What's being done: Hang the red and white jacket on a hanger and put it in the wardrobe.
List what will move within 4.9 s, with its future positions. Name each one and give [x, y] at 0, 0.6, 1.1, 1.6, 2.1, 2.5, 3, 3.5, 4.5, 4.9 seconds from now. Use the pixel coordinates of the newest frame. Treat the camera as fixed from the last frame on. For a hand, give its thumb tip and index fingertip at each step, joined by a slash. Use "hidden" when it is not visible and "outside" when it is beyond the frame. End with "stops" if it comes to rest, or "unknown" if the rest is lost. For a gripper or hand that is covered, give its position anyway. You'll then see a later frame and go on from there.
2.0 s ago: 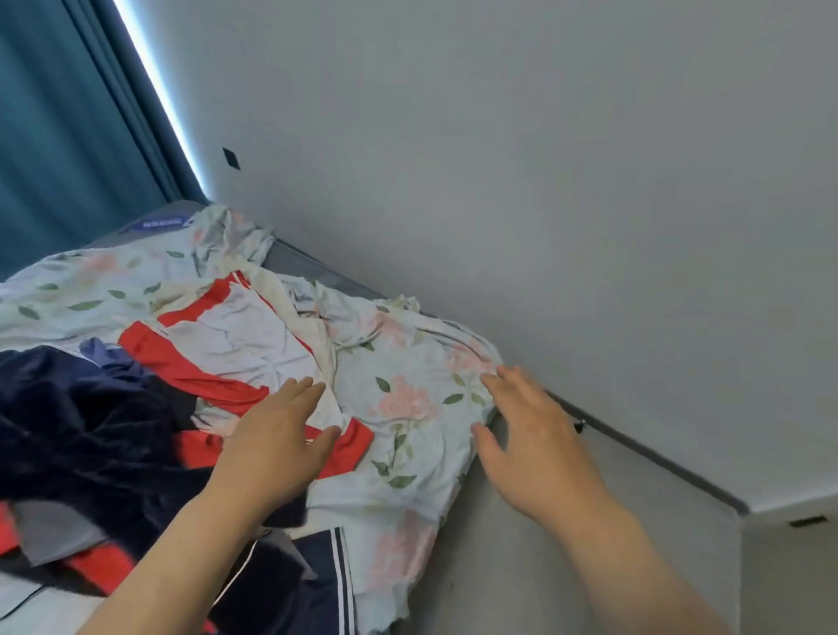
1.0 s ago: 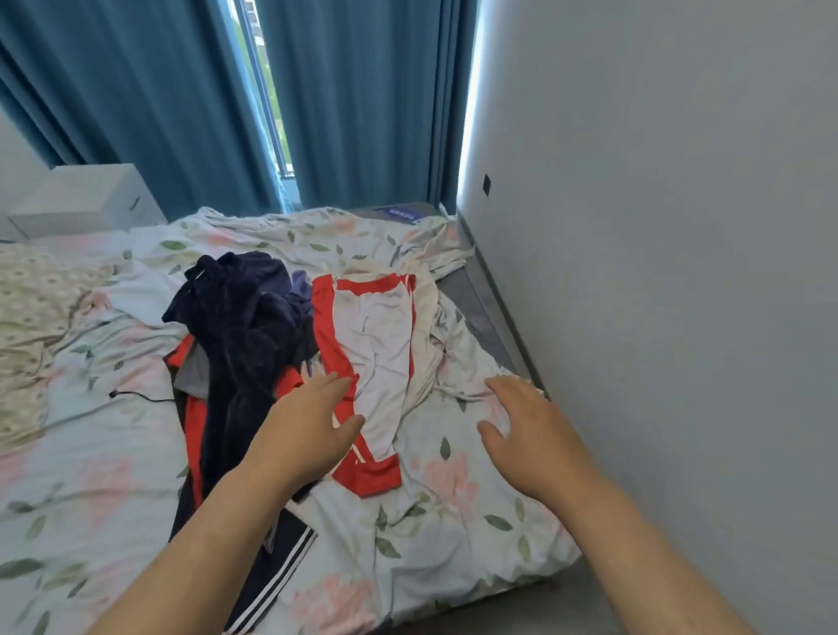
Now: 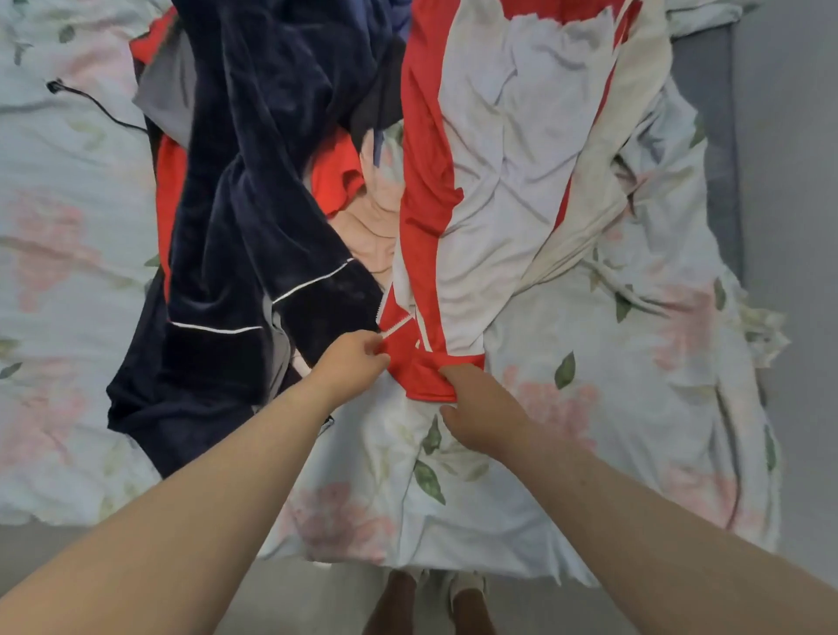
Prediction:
red and white jacket: [484, 183] [490, 178] [500, 180] [542, 161] [676, 83] outside hidden hidden hidden hidden
left hand: [386, 357]/[391, 355] [383, 340]/[387, 347] [426, 317]/[429, 298] [459, 272]/[484, 266] outside unknown
right hand: [443, 408]/[436, 366] [459, 394]/[469, 364] [513, 356]/[503, 354] [664, 336]/[671, 319] unknown

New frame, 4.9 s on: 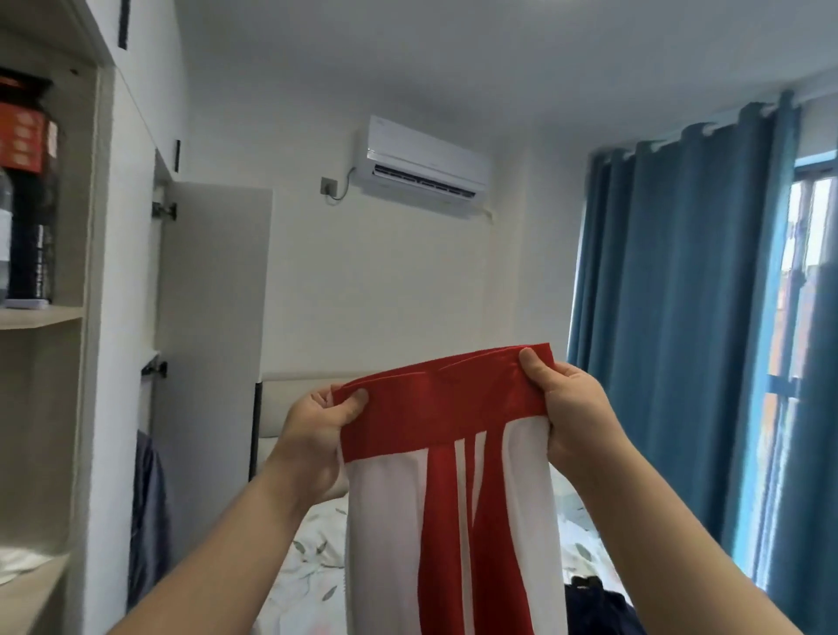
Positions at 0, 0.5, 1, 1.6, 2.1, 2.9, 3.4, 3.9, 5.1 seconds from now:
red and white jacket: [452, 504] [297, 526] [234, 519] [238, 474] [208, 460] [209, 445] [199, 439] [180, 475] [184, 480]
left hand: [369, 391]/[386, 387] [241, 407]/[245, 408] [183, 424]/[181, 423] [189, 424]/[191, 424] [164, 416]/[172, 416] [173, 412]/[180, 410] [170, 418]/[173, 420] [152, 454]/[157, 453] [158, 458]/[165, 458]
right hand: [519, 349]/[507, 363] [383, 393]/[374, 402] [305, 413]/[297, 418] [269, 411]/[261, 414] [244, 403]/[233, 407] [224, 402]/[218, 405] [208, 412]/[205, 404] [151, 434]/[150, 434] [162, 426]/[165, 431]

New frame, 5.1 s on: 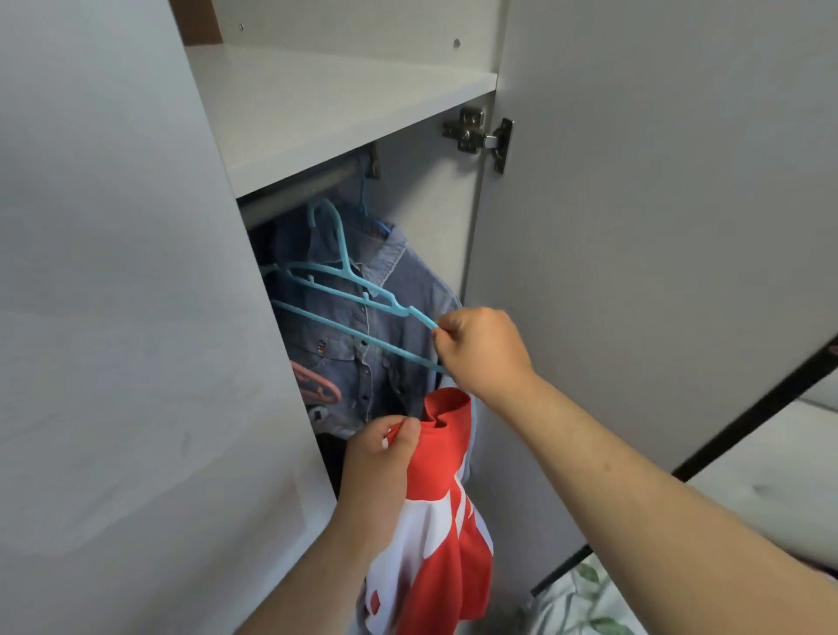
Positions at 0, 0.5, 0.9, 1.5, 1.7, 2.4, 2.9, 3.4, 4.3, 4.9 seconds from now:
red and white jacket: [432, 530] outside outside hidden hidden hidden hidden hidden outside outside
light blue plastic hanger: [351, 299] [425, 424] outside hidden hidden hidden hidden hidden hidden hidden
left hand: [408, 417]/[422, 424] [461, 440]/[485, 448] outside unknown
right hand: [439, 331]/[444, 347] [485, 485]/[475, 487] outside unknown

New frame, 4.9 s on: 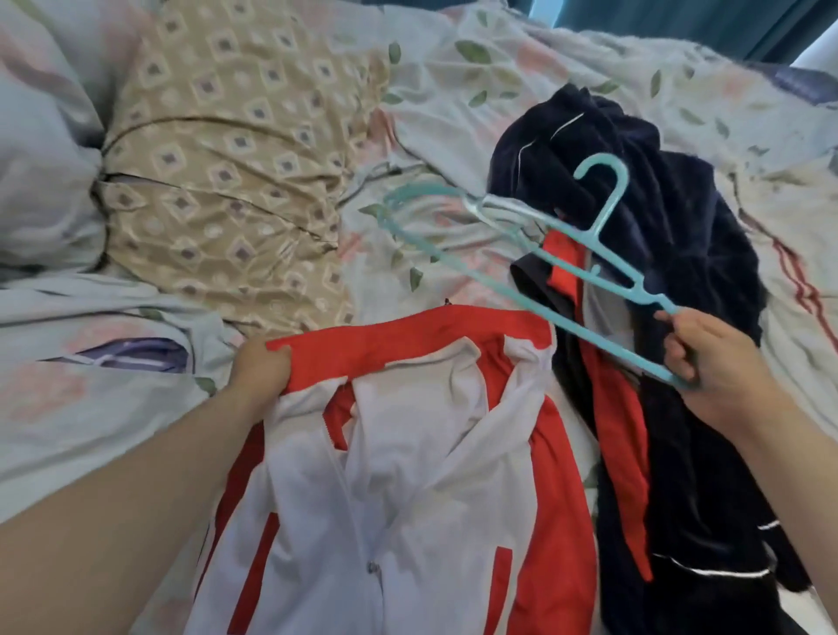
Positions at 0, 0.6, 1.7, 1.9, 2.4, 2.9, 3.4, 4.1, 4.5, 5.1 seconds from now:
red and white jacket: [399, 498] [405, 466] [434, 488] [405, 495] [396, 494] [402, 485] [399, 488] [398, 487] [395, 501] [402, 505]
light blue plastic hanger: [557, 268] [429, 354] [434, 364] [429, 359] stops
left hand: [283, 350]/[284, 360] [340, 284]/[361, 283] [426, 412]/[448, 396] [364, 456]/[381, 444] [359, 581]/[351, 587] [380, 595]/[360, 589] [367, 582]/[356, 596] [384, 586]/[363, 593] [380, 607]/[360, 607] [401, 483]/[389, 499]
right hand: [676, 315]/[656, 317] [516, 359]/[512, 379] [499, 336]/[498, 350] [453, 368]/[455, 380] [381, 590]/[386, 568] [388, 561]/[396, 557] [397, 552]/[399, 554] [397, 562]/[395, 567] [418, 499]/[410, 511] [425, 454]/[418, 467]

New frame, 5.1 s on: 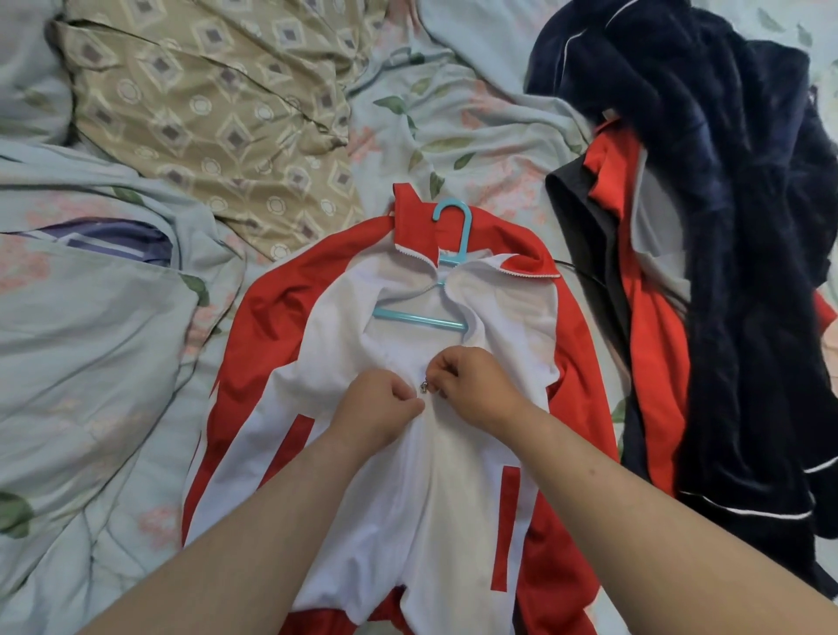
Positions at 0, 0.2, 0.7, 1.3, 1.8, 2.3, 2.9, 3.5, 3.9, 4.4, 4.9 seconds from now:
red and white jacket: [412, 426] [414, 426] [414, 398] [420, 377] [418, 372] [422, 370] [434, 377] [436, 403] [497, 365] hidden hidden
light blue plastic hanger: [445, 278] [445, 278] [445, 278] [445, 278] [445, 278] [445, 278] [456, 274] [463, 295] [546, 105] hidden hidden
left hand: [411, 404]/[397, 420] [409, 417]/[403, 430] [432, 397]/[408, 401] [422, 412]/[404, 411] [441, 357]/[427, 357] [444, 402]/[434, 394] [385, 276]/[378, 257] [385, 266]/[368, 283] [323, 12]/[280, 56] unknown
right hand: [440, 374]/[432, 387] [447, 366]/[438, 379] [455, 340]/[447, 347] [469, 308]/[458, 311] [470, 296]/[460, 298] [467, 271]/[455, 273] [516, 286]/[503, 283] [503, 295]/[536, 327] [741, 97]/[722, 101] unknown

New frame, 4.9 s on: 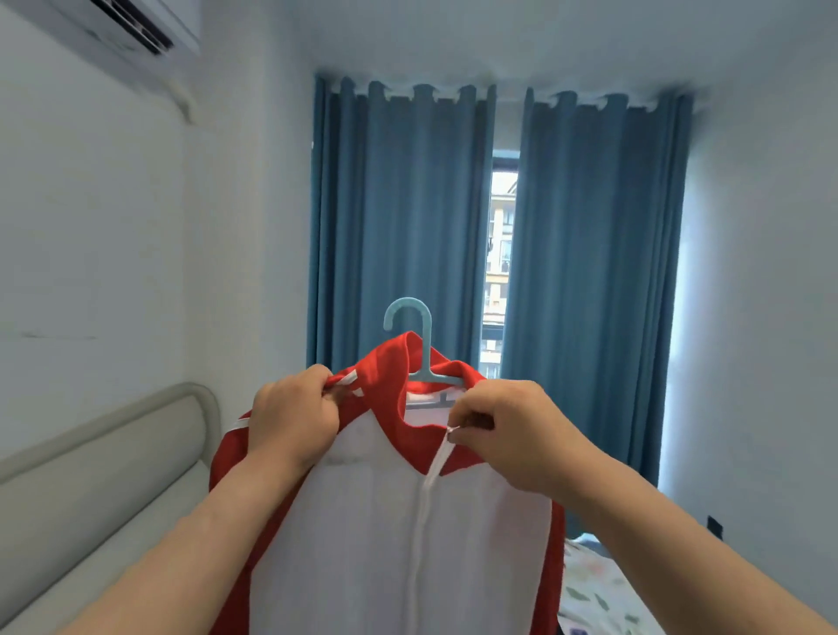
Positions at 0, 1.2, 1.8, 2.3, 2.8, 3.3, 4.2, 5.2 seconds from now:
red and white jacket: [399, 517] [378, 437] [346, 452] [265, 498] outside hidden hidden hidden
light blue plastic hanger: [427, 382] [386, 327] [369, 332] [274, 387] [191, 482] outside hidden hidden
left hand: [335, 378]/[323, 396] [288, 327]/[280, 346] [190, 338]/[189, 372] [160, 400]/[131, 416] [26, 538]/outside unknown
right hand: [451, 432]/[446, 427] [475, 325]/[444, 315] [436, 319]/[478, 360] [343, 380]/[400, 402] [278, 460]/[333, 469] outside unknown

